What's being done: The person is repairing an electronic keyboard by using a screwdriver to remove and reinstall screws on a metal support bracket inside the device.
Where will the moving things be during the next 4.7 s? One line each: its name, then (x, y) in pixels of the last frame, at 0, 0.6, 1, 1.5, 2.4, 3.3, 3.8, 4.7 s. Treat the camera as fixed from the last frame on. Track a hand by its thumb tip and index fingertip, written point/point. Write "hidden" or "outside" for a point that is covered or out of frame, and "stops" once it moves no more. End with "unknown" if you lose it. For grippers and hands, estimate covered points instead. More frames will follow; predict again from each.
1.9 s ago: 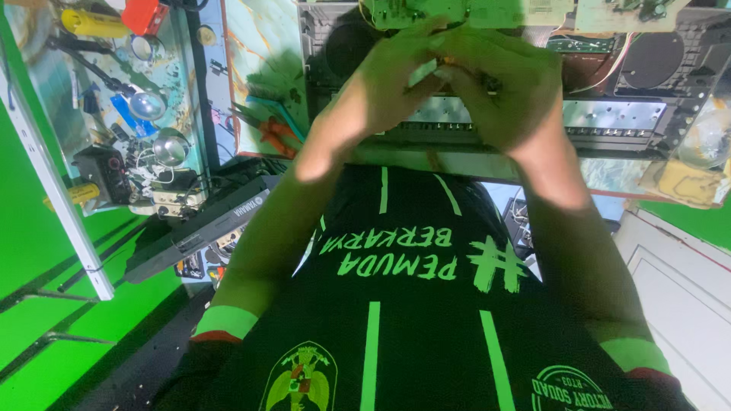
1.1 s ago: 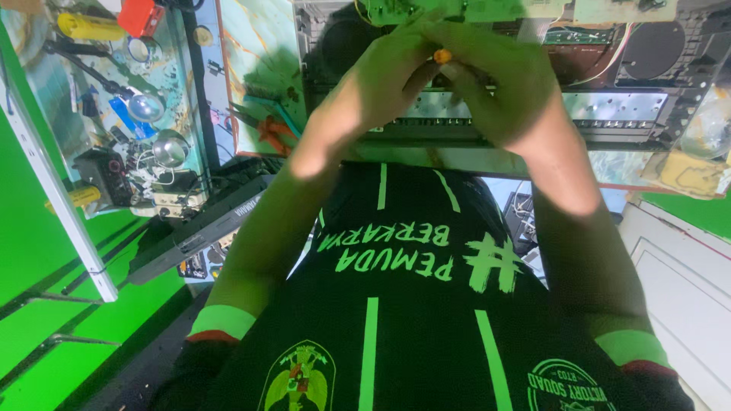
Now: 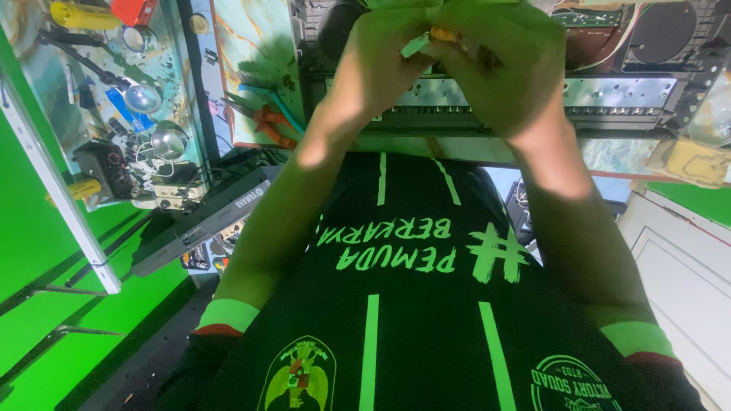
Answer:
left hand: (445, 49)/(447, 20) (439, 44)/(441, 13) (439, 48)/(441, 24) (410, 77)/(410, 49) (416, 97)/(411, 47) (426, 95)/(429, 52) (434, 80)/(428, 75) (438, 78)/(431, 74)
right hand: (440, 49)/(448, 23) (442, 35)/(446, 24) (447, 50)/(453, 39) (455, 28)/(461, 30) (449, 25)/(450, 33) (533, 64)/(529, 68) (531, 76)/(535, 78) (524, 64)/(528, 74)

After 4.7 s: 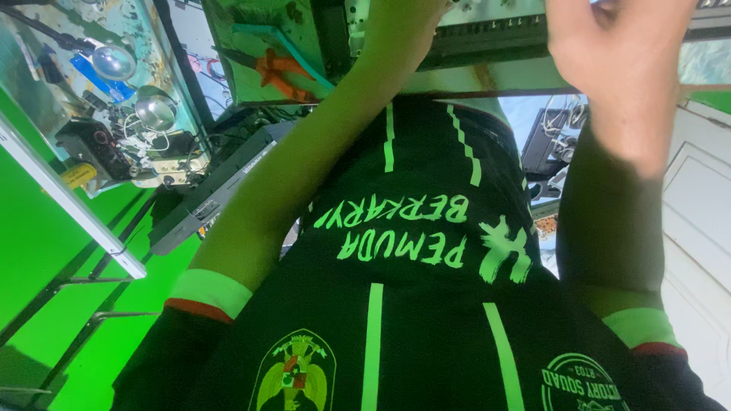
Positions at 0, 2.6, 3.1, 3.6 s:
left hand: (457, 11)/(448, 6) outside outside outside
right hand: outside/(579, 6) outside outside outside

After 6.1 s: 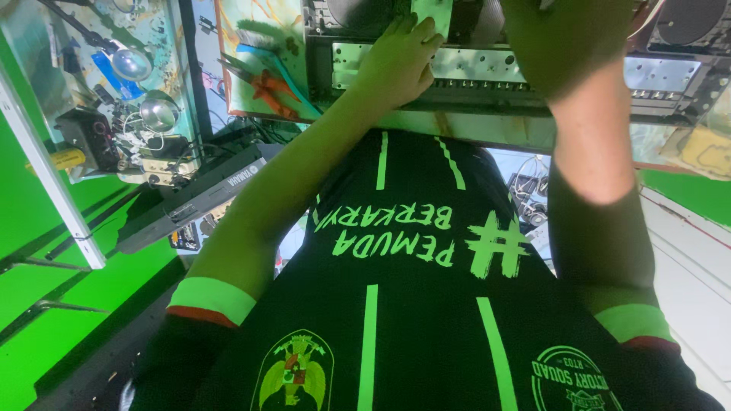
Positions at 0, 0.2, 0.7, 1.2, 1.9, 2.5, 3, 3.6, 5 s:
orange and black screwdriver: hidden hidden outside outside (466, 57) hidden hidden (506, 18) (506, 18)
left hand: (426, 65)/(438, 37) (425, 67)/(433, 36) (428, 55)/(427, 26) (377, 67)/(380, 40) (381, 50)/(383, 40) (285, 64)/(282, 51) (131, 75)/(132, 72) outside outside
right hand: outside outside outside outside (501, 59)/(511, 55) (418, 52)/(422, 54) (343, 38)/(346, 31) outside outside

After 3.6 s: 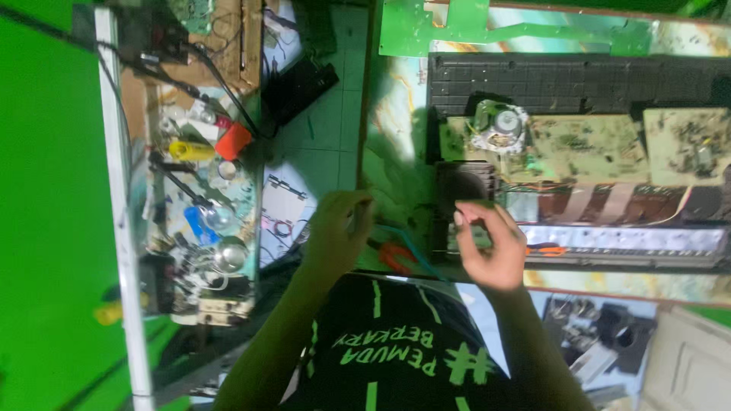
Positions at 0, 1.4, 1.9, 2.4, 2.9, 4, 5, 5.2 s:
orange and black screwdriver: (528, 249) (528, 249) (528, 249) (528, 249) (528, 249) (512, 240) (522, 255) (519, 249)
left hand: (370, 209)/(368, 196) (425, 152)/(420, 145) (424, 151)/(423, 139) (430, 167)/(434, 145) (470, 204)/(473, 211) (447, 243)/(449, 243) (445, 222)/(447, 222) (447, 223)/(449, 225)
right hand: (461, 219)/(465, 208) (434, 141)/(439, 143) (434, 142)/(440, 142) (442, 157)/(453, 155) (489, 211)/(492, 211) (516, 247)/(512, 230) (506, 253)/(509, 239) (480, 238)/(480, 227)

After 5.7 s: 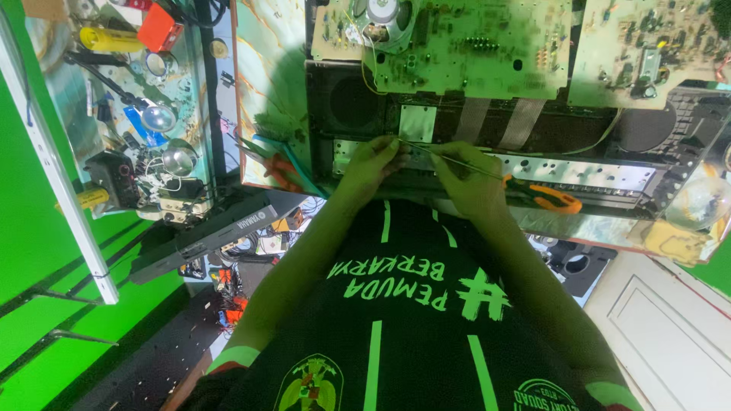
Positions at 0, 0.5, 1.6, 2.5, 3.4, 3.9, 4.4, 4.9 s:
orange and black screwdriver: (503, 179) (513, 171) (541, 144) (537, 151) (515, 155) (512, 156) (508, 157) (505, 159)
left hand: (394, 142)/(402, 139) (389, 141)/(399, 136) (405, 153)/(410, 146) (414, 158)/(415, 143) (399, 157)/(404, 134) stops
right hand: (436, 160)/(436, 152) (440, 153)/(443, 148) (451, 151)/(451, 145) (446, 152)/(449, 148) (438, 144)/(442, 140) (439, 144)/(443, 141) (437, 145)/(439, 140) (435, 146)/(437, 141)

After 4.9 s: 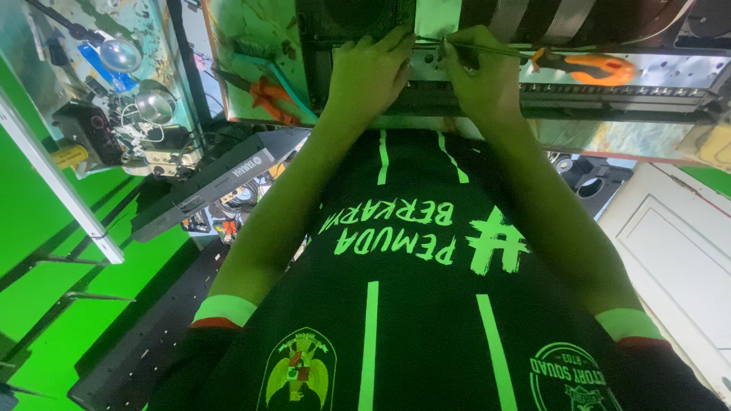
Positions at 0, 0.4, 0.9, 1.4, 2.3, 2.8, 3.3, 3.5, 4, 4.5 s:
orange and black screwdriver: (537, 58) (523, 60) (488, 54) (480, 66) (471, 93) (463, 115) hidden hidden hidden hidden
left hand: (406, 68)/(410, 35) (412, 67)/(417, 34) (416, 55)/(421, 23) (467, 77)/(499, 29) (458, 102)/(490, 42) (462, 110)/(478, 62) (459, 109)/(486, 61) (467, 94)/(487, 59) (494, 85)/(527, 47) (484, 84)/(529, 45)
right hand: (445, 47)/(449, 40) (446, 50)/(449, 39) (442, 52)/(449, 49) (442, 74)/(447, 55) (466, 118)/(446, 103) (452, 123)/(464, 94) (472, 111)/(466, 91) (489, 113)/(482, 82) (517, 101)/(515, 77) (513, 101)/(496, 70)

